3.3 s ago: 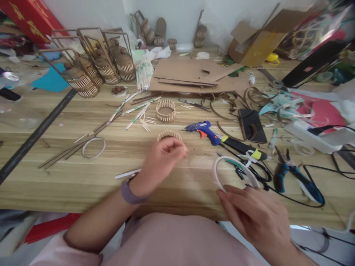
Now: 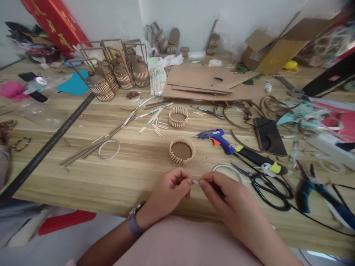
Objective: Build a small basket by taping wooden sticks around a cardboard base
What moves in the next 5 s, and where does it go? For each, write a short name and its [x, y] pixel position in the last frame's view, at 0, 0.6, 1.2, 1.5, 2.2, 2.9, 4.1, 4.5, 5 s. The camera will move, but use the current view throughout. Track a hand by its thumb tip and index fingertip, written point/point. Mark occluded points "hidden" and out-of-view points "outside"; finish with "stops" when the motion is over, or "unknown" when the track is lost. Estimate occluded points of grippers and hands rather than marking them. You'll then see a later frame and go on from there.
long thin cardboard strip with tape: [196, 182] [195, 180] [204, 186] [204, 185] [233, 201] [230, 192] [232, 190] stops
left hand: [191, 181]/[189, 186] [196, 183]/[190, 183] [190, 178]/[187, 179] [191, 179]/[190, 180] [192, 181]/[194, 184] [190, 182]/[194, 187] [189, 183]/[192, 191] stops
right hand: [201, 180]/[201, 190] [198, 177]/[198, 188] [195, 176]/[191, 178] [197, 175]/[193, 180] [200, 177]/[197, 182] [200, 178]/[196, 182] [201, 179]/[196, 186] [200, 179]/[195, 182] [201, 181]/[195, 185]

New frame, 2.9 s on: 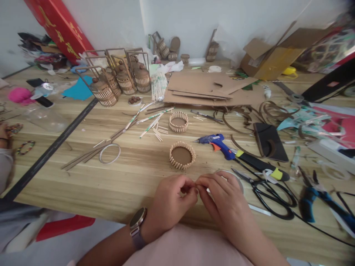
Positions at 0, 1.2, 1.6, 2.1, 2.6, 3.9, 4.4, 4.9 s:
left hand: [190, 188]/[194, 193] [189, 189]/[192, 198] [189, 188]/[192, 195] [190, 188]/[192, 196] [190, 189]/[193, 197] [191, 191]/[193, 199] [190, 193]/[193, 200] [189, 194]/[192, 197]
right hand: [200, 184]/[196, 188] [201, 185]/[196, 192] [200, 185]/[195, 188] [201, 187]/[195, 191] [201, 186]/[195, 189] [201, 189]/[196, 197] [202, 192]/[196, 195] [200, 192]/[194, 194]

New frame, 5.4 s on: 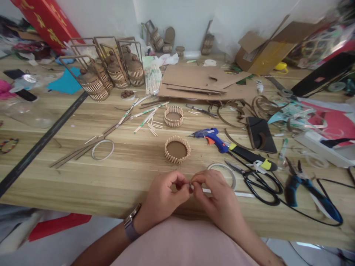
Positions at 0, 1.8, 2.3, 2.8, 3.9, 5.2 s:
round basket of wooden sticks on a cardboard base: [177, 150] [177, 150] [177, 150] [177, 150] [174, 165] [173, 165]
long thin cardboard strip with tape: [222, 192] [175, 168] [178, 167] [166, 158] [214, 187] [196, 194]
left hand: [185, 187]/[187, 190] [148, 162]/[142, 165] [151, 163]/[144, 167] [155, 170]/[152, 172] [174, 168]/[167, 150] [168, 179]/[162, 149]

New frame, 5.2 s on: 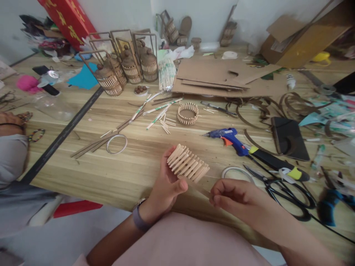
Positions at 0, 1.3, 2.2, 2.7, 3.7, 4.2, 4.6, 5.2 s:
round basket of wooden sticks on a cardboard base: [187, 166] [189, 167] [191, 171] [187, 164] [192, 166] [182, 157] [183, 156] [186, 161]
long thin cardboard strip with tape: [214, 199] [211, 197] [214, 188] [200, 185] [200, 191] [202, 173] [209, 171] [225, 177]
left hand: [186, 182]/[176, 148] [181, 167]/[177, 148] [180, 173]/[177, 147] [176, 169]/[173, 145] [178, 175]/[175, 145] [164, 154]/[175, 144] [165, 149]/[182, 144] [167, 150]/[191, 151]
right hand: [210, 197]/[215, 206] [210, 194]/[213, 205] [207, 185]/[208, 195] [206, 183]/[202, 176] [195, 187]/[223, 140] [236, 197]/[231, 191] [218, 179]/[208, 172] [212, 174]/[212, 179]

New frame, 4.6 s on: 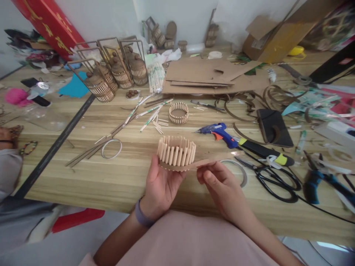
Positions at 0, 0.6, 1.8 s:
round basket of wooden sticks on a cardboard base: [176, 154] [179, 158] [188, 150]
long thin cardboard strip with tape: [200, 165] [214, 168] [229, 168]
left hand: [157, 148]/[174, 142] [159, 148]/[182, 148] [183, 165]/[175, 146]
right hand: [207, 170]/[199, 166] [202, 166]/[203, 172] [203, 161]/[204, 165]

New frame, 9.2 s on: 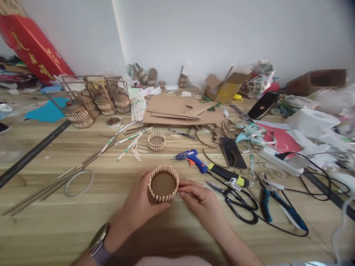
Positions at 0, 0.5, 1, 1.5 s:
left hand: [165, 202]/[157, 171] [155, 192]/[151, 168] [156, 193]/[153, 168] [159, 194]/[156, 169]
right hand: [180, 192]/[175, 193] [201, 159]/[196, 159] [215, 138]/[219, 136] [215, 134]/[219, 133]

